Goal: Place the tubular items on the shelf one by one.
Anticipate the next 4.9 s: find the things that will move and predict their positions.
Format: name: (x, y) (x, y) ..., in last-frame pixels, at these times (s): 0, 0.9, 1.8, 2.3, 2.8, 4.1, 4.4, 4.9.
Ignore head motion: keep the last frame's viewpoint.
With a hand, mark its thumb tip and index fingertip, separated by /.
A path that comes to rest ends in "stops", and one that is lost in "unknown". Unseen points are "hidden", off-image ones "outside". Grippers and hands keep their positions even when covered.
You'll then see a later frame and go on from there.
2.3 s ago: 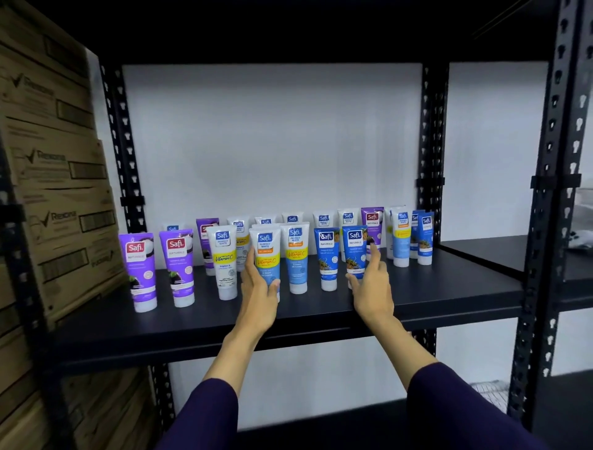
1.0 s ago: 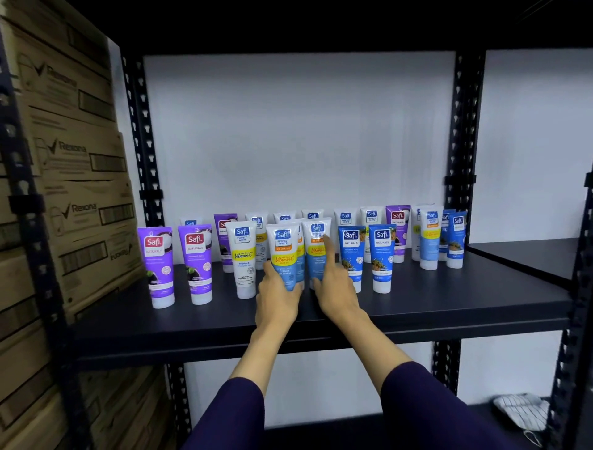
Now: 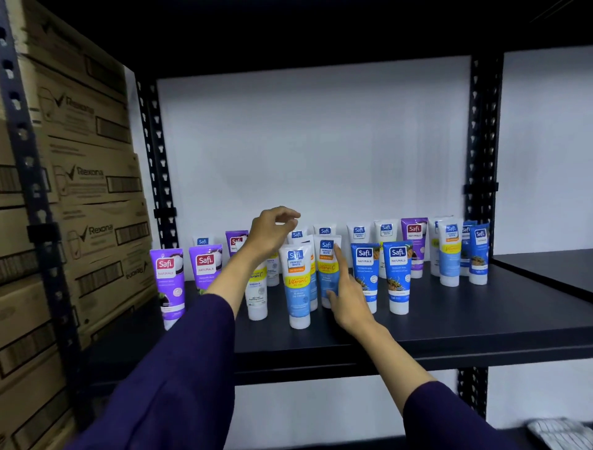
left hand: (294, 219)/(299, 215) (293, 238)/(305, 235) (311, 303)/(273, 260) (314, 305)/(281, 264) (313, 304)/(290, 271) (430, 283)/(417, 258) (472, 278)/(449, 241) (461, 268)/(443, 231)
right hand: (327, 292)/(336, 245) (330, 291)/(341, 240) (331, 299)/(345, 247) (362, 296)/(364, 274) (365, 302)/(382, 268) (460, 278)/(465, 257) (481, 285)/(507, 250) (465, 269)/(500, 230)

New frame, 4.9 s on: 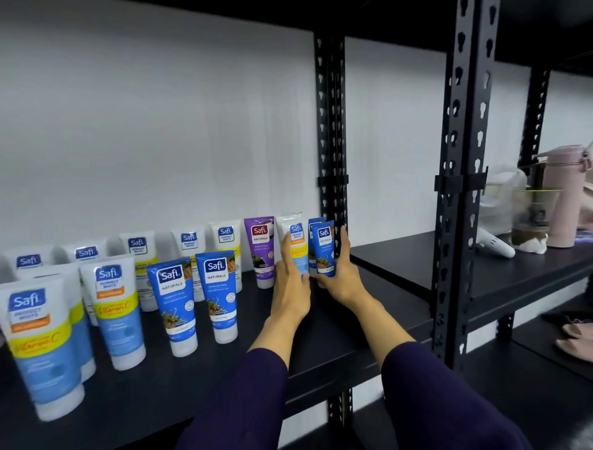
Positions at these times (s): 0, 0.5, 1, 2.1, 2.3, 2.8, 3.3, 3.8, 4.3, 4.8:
light blue and yellow Safi tube: (42, 348) (42, 348) (42, 348) (42, 348) (43, 341) (28, 346) (24, 349) (28, 347) (24, 351) (23, 349)
light blue and yellow Safi tube: (297, 251) (262, 273) (25, 355) (104, 342) (103, 334) (103, 325) stops
dark blue Safi tube: (324, 250) (311, 266) (177, 323) (152, 332) (152, 332) (152, 332) (152, 332) (159, 321) (163, 319) (166, 317)
left hand: (306, 274)/(285, 232) (281, 297)/(237, 242) (68, 384)/outside (40, 375)/outside (61, 381)/outside (54, 382)/outside (53, 389)/outside (36, 405)/outside (37, 405)/outside (42, 405)/outside
right hand: (311, 273)/(342, 226) (285, 292)/(330, 238) (162, 354)/(189, 273) (106, 372)/(139, 304) (85, 386)/(126, 295) (82, 373)/(125, 282) (95, 368)/(127, 301) (160, 362)/(181, 296) (160, 362)/(178, 295) (152, 258)/(156, 242)

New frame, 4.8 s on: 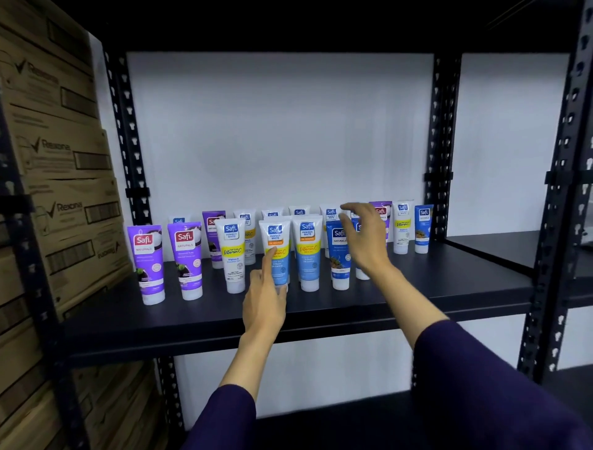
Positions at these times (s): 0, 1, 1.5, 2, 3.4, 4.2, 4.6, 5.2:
white and yellow Safi tube: (402, 226) (402, 226) (402, 226) (402, 226) (426, 245) (397, 233) (293, 258) (280, 263)
dark blue Safi tube: (423, 229) (423, 229) (423, 229) (423, 229) (445, 243) (416, 244) (368, 251) (368, 253)
left hand: (284, 284)/(270, 246) (295, 287)/(287, 273) (305, 272)/(303, 275) (407, 181)/(407, 175) (431, 224)/(437, 208) (408, 253)/(388, 202) (308, 274)/(286, 224) (297, 280)/(272, 233)
right hand: (344, 213)/(343, 205) (336, 220)/(333, 217) (350, 200)/(340, 199) (425, 198)/(425, 178) (437, 253)/(461, 212) (409, 255)/(432, 218) (367, 271)/(384, 226) (358, 274)/(378, 238)

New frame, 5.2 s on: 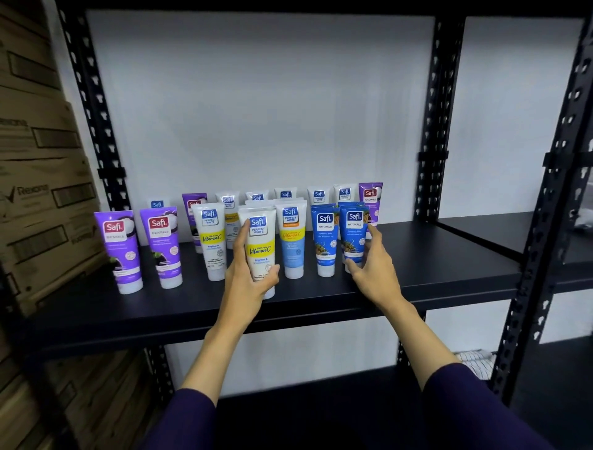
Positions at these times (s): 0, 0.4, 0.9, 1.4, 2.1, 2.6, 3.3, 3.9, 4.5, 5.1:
white and yellow Safi tube: (260, 251) (258, 251) (194, 252) (211, 252) (219, 248) (218, 247) (218, 248) (219, 246) (222, 236) (221, 236)
purple Safi tube: (121, 252) (121, 252) (121, 252) (121, 252) (125, 247) (100, 248) (98, 252) (98, 252) (98, 252) (94, 249)
purple Safi tube: (164, 248) (164, 248) (164, 248) (164, 248) (164, 248) (164, 248) (138, 244) (137, 250) stops
white and yellow Safi tube: (213, 241) (213, 241) (213, 241) (213, 241) (213, 241) (213, 241) (213, 241) (195, 243) stops
left hand: (279, 269)/(250, 221) (276, 282)/(249, 234) (213, 281)/(178, 236) (179, 260)/(153, 242) (137, 265)/(95, 237) (125, 259)/(87, 240) (161, 258)/(146, 230) (202, 254)/(175, 215) (195, 255)/(172, 221) (112, 254)/(96, 228)
right hand: (344, 261)/(365, 223) (340, 269)/(352, 249) (273, 293)/(271, 293) (249, 287)/(251, 277) (208, 274)/(228, 252) (207, 275)/(231, 236) (209, 276)/(235, 231) (214, 274)/(232, 227) (218, 263)/(235, 215) (175, 271)/(179, 238)

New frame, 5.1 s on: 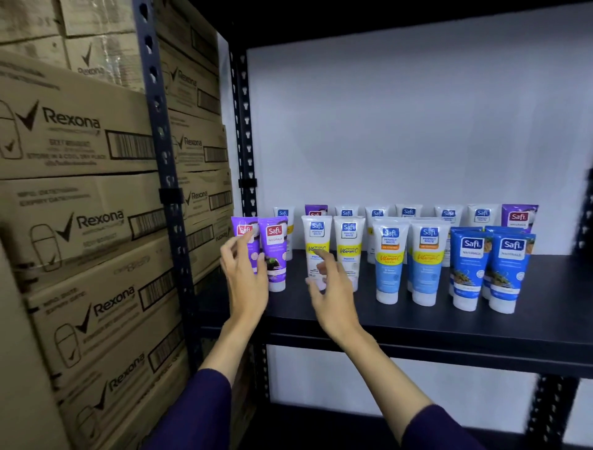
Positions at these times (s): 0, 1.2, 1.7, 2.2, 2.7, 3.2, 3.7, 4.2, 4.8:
white and yellow Safi tube: (481, 218) (481, 218) (481, 218) (481, 218) (479, 226) (519, 158) (422, 233) (400, 273) (406, 273)
purple Safi tube: (518, 225) (518, 225) (518, 225) (518, 225) (523, 235) (574, 164) (498, 212) (441, 274) (440, 274)
left hand: (259, 256)/(250, 231) (253, 263)/(233, 239) (330, 200)/(329, 192) (472, 194)/(473, 189) (482, 220)/(494, 208) (500, 141)/(521, 132) (414, 205)/(437, 187) (404, 245)/(418, 225) (415, 291)/(393, 245)
right hand: (309, 279)/(316, 248) (281, 278)/(287, 235) (369, 204)/(367, 193) (504, 193)/(500, 183) (525, 218)/(522, 213) (587, 147)/(571, 137) (501, 175)/(492, 155) (434, 239)/(433, 218) (430, 288)/(462, 250)

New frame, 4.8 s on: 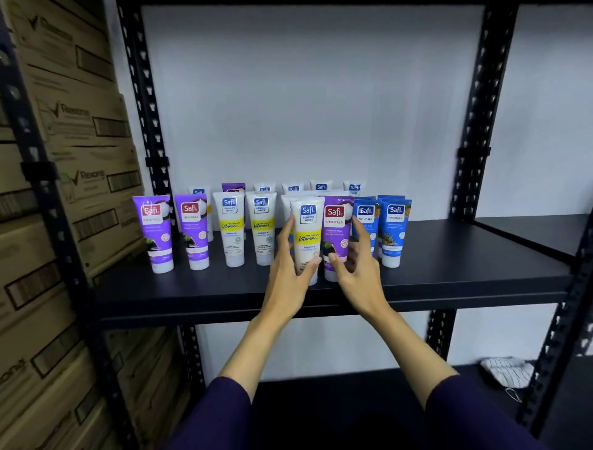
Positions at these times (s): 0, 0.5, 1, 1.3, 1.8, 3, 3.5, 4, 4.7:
white and yellow Safi tube: (307, 239) (236, 232) (226, 235) stops
purple Safi tube: (335, 238) (301, 239) (288, 241) (212, 239) (153, 240) (141, 240) stops
left hand: (317, 256)/(294, 214) (242, 251)/(222, 209) (231, 254)/(210, 215) (163, 280)/(164, 272) (142, 293)/(143, 282) (161, 266)/(128, 237) (162, 267)/(127, 239) (208, 264)/(194, 247) (231, 262)/(208, 247)
right hand: (330, 252)/(354, 216) (300, 258)/(319, 219) (283, 256)/(304, 219) (212, 258)/(229, 214) (154, 261)/(168, 223) (220, 286)/(225, 285) (220, 286)/(225, 284) (234, 287)/(238, 286) (242, 286)/(245, 283)

